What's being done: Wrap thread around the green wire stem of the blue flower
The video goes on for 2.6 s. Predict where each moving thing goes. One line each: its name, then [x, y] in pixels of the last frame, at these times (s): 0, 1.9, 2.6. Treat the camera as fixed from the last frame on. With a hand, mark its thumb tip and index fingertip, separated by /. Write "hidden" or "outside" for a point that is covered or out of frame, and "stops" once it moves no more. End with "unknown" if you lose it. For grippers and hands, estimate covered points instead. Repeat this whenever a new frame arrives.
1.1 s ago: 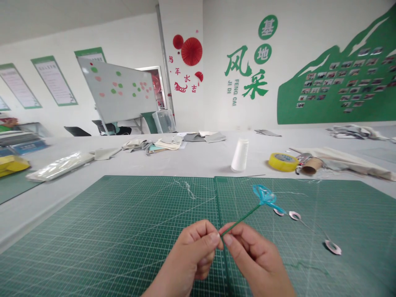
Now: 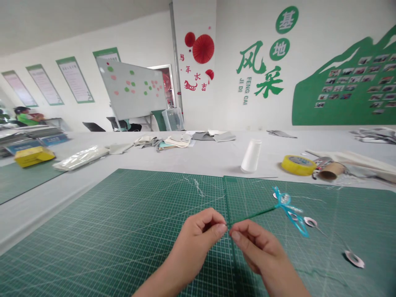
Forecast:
blue flower with green wire stem: [269, 210] [259, 216] [230, 178]
thin green thread: [312, 273] [232, 230] [246, 212]
left hand: [227, 226]/[225, 237] [217, 224]/[216, 238] [205, 206]/[203, 209]
right hand: [232, 228]/[232, 241] [234, 241]/[230, 253] [247, 225]/[245, 237]

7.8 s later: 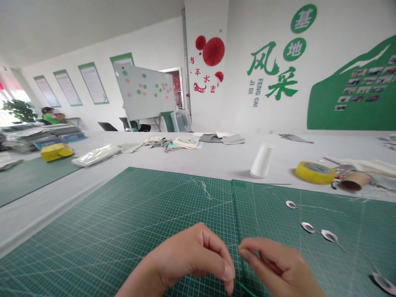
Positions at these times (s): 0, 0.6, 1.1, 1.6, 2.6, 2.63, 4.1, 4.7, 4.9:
blue flower with green wire stem: [247, 290] [255, 275] [257, 206] [267, 206] [253, 197] [253, 198] [265, 215] [276, 225] [289, 246]
thin green thread: hidden hidden [242, 232] [244, 233] [244, 230] [244, 230] [291, 252] [308, 263] hidden
left hand: [229, 274]/[233, 283] [222, 261]/[226, 275] [224, 221]/[226, 233] [229, 225]/[228, 240] [234, 227]/[229, 233] [234, 227]/[228, 231] [237, 230]/[235, 240] [239, 245]/[234, 245] [240, 254]/[237, 257]

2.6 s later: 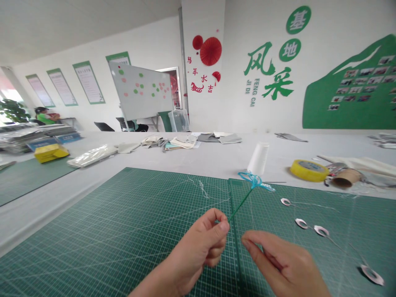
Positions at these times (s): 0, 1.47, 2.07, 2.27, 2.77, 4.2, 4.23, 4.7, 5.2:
blue flower with green wire stem: [247, 196] [259, 212] [269, 221] [281, 241] hidden [262, 218] [264, 219] [249, 295] [249, 243]
thin green thread: [239, 227] [283, 246] [299, 256] hidden hidden [234, 237] stops
left hand: [229, 224]/[223, 228] [232, 227]/[230, 237] [234, 241]/[229, 241] [235, 250]/[232, 252] outside [219, 223]/[217, 233] [220, 224]/[218, 234] [234, 282]/[236, 290] [226, 279]/[228, 293]
right hand: [247, 245]/[242, 252] [226, 250]/[222, 227] [236, 236]/[241, 248] [238, 241]/[244, 252] [240, 271]/[244, 283] [239, 253]/[237, 269] [238, 251]/[237, 268] [235, 249]/[239, 266] [244, 259]/[247, 277]

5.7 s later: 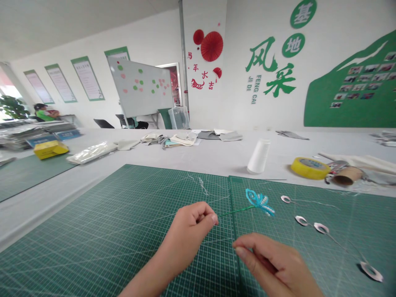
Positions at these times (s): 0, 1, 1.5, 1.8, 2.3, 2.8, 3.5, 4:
blue flower with green wire stem: [249, 208] outside [249, 213] [238, 193] [233, 178] [245, 191] [260, 209] [262, 206]
thin green thread: [234, 229] hidden hidden [229, 231] [250, 212] [253, 219] [236, 229] [232, 233]
left hand: [216, 214]/[215, 228] [227, 296]/outside [214, 219]/[213, 233] [211, 205]/[214, 215] [204, 198]/[208, 202] [213, 205]/[216, 212] [226, 220]/[229, 230] [226, 219]/[227, 229]
right hand: [239, 247]/[234, 259] [239, 243]/[245, 263] unknown

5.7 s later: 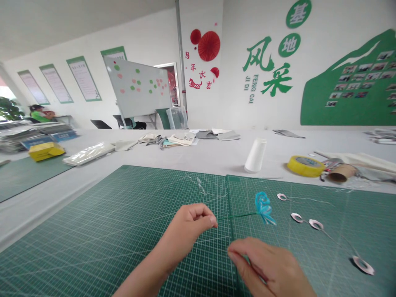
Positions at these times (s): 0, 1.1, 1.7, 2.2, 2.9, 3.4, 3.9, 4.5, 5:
blue flower with green wire stem: [252, 214] [238, 292] [251, 219] [253, 205] outside [281, 248] [256, 205] outside [246, 251]
left hand: [216, 218]/[216, 228] [227, 286]/outside [216, 221]/[217, 233] [213, 214]/[211, 226] [225, 286]/outside [219, 252]/[226, 266] [213, 215]/[213, 227] outside [217, 263]/[224, 278]
right hand: [236, 252]/[228, 262] [241, 239]/[243, 254] unknown

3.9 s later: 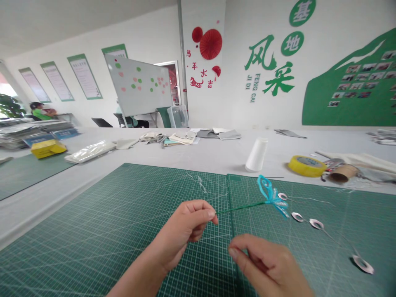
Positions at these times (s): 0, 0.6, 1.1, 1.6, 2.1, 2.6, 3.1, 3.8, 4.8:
blue flower with green wire stem: [257, 204] outside [248, 248] [260, 212] [258, 288] [258, 250] [258, 224] [253, 193] [254, 198]
thin green thread: [231, 231] hidden hidden [231, 234] [232, 235] [232, 236] [233, 237] [232, 219] [268, 213]
left hand: [215, 213]/[214, 224] [228, 295]/outside [219, 261]/[225, 275] [217, 216]/[217, 229] [227, 263]/[229, 273] [223, 284]/outside [217, 225]/[218, 237] [216, 212]/[216, 216] [216, 211]/[215, 220]

